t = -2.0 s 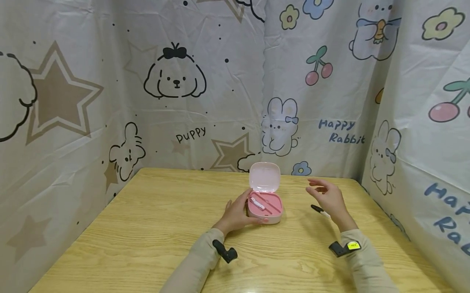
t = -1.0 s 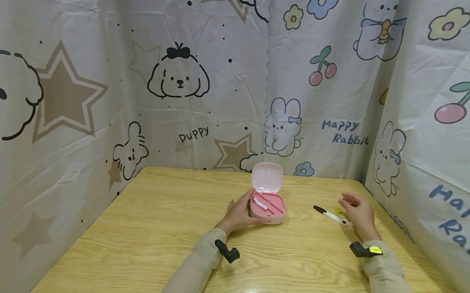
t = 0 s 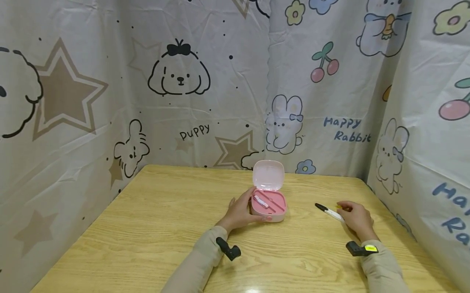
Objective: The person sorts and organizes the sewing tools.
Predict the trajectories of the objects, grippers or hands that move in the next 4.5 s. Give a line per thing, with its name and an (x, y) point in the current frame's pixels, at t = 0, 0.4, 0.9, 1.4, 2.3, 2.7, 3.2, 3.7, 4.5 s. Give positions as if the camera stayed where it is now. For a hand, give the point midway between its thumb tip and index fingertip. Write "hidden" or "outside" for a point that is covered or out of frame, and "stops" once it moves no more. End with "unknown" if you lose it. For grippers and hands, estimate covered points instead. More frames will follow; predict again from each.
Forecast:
small yellow sewing tool: (340, 208) (340, 207) (342, 202) (338, 196) (315, 190) (304, 193) (290, 195) (278, 198) (269, 206)
right hand: (334, 204) (334, 203) (336, 199) (334, 194) (311, 188) (301, 191) (287, 194) (274, 198) (266, 207)

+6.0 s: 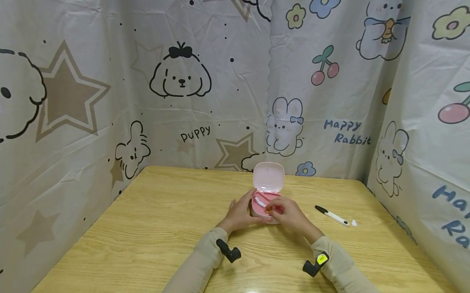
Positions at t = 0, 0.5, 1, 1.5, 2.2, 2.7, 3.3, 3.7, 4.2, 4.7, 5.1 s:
white pen with black cap: (332, 215) (332, 215) (332, 215) (332, 215) (332, 215) (332, 215) (332, 215) (329, 213) (330, 213) (328, 212) (325, 208)
right hand: (267, 209) (271, 204) (282, 195) (284, 195) (301, 190) (316, 196) (320, 205) (321, 208) (321, 209) (319, 208) (317, 204)

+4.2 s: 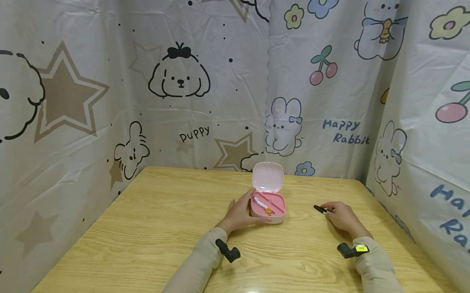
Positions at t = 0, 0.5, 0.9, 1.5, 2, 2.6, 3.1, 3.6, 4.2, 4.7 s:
white pen with black cap: (328, 212) (326, 212) (323, 208) (318, 204) (308, 201) (286, 199) (273, 200) (266, 199) stops
right hand: (320, 208) (318, 207) (316, 203) (310, 199) (300, 195) (278, 194) (266, 196) (260, 197) stops

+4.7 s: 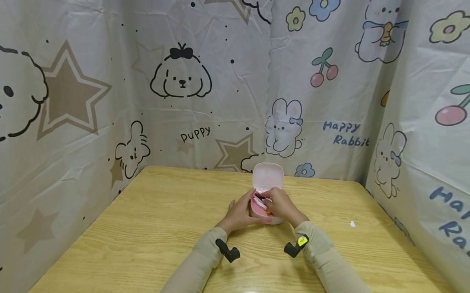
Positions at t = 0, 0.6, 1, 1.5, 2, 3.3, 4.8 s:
right hand: (260, 199) (261, 198) (261, 198) (262, 197) (279, 190) (343, 208) (345, 211)

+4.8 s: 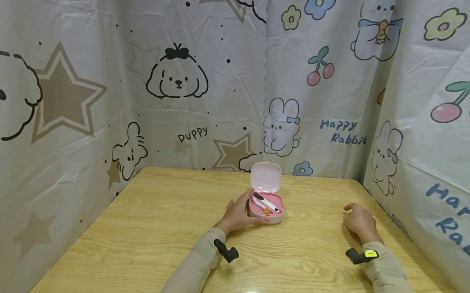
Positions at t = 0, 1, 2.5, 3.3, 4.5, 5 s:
right hand: (343, 210) (342, 210) (328, 196) (296, 193) (268, 195) (266, 196)

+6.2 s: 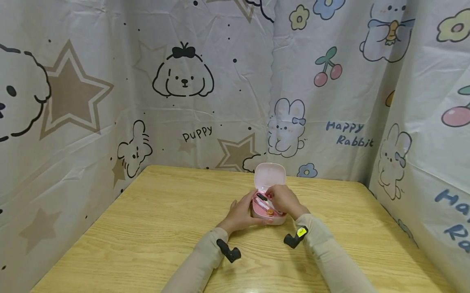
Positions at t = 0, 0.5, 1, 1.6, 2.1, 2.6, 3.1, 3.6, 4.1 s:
left hand: (263, 202) (262, 202) (262, 202) (244, 182) (241, 173) (253, 168) (256, 166) stops
right hand: (269, 196) (268, 195) (269, 194) (289, 178) (292, 173) (286, 168) stops

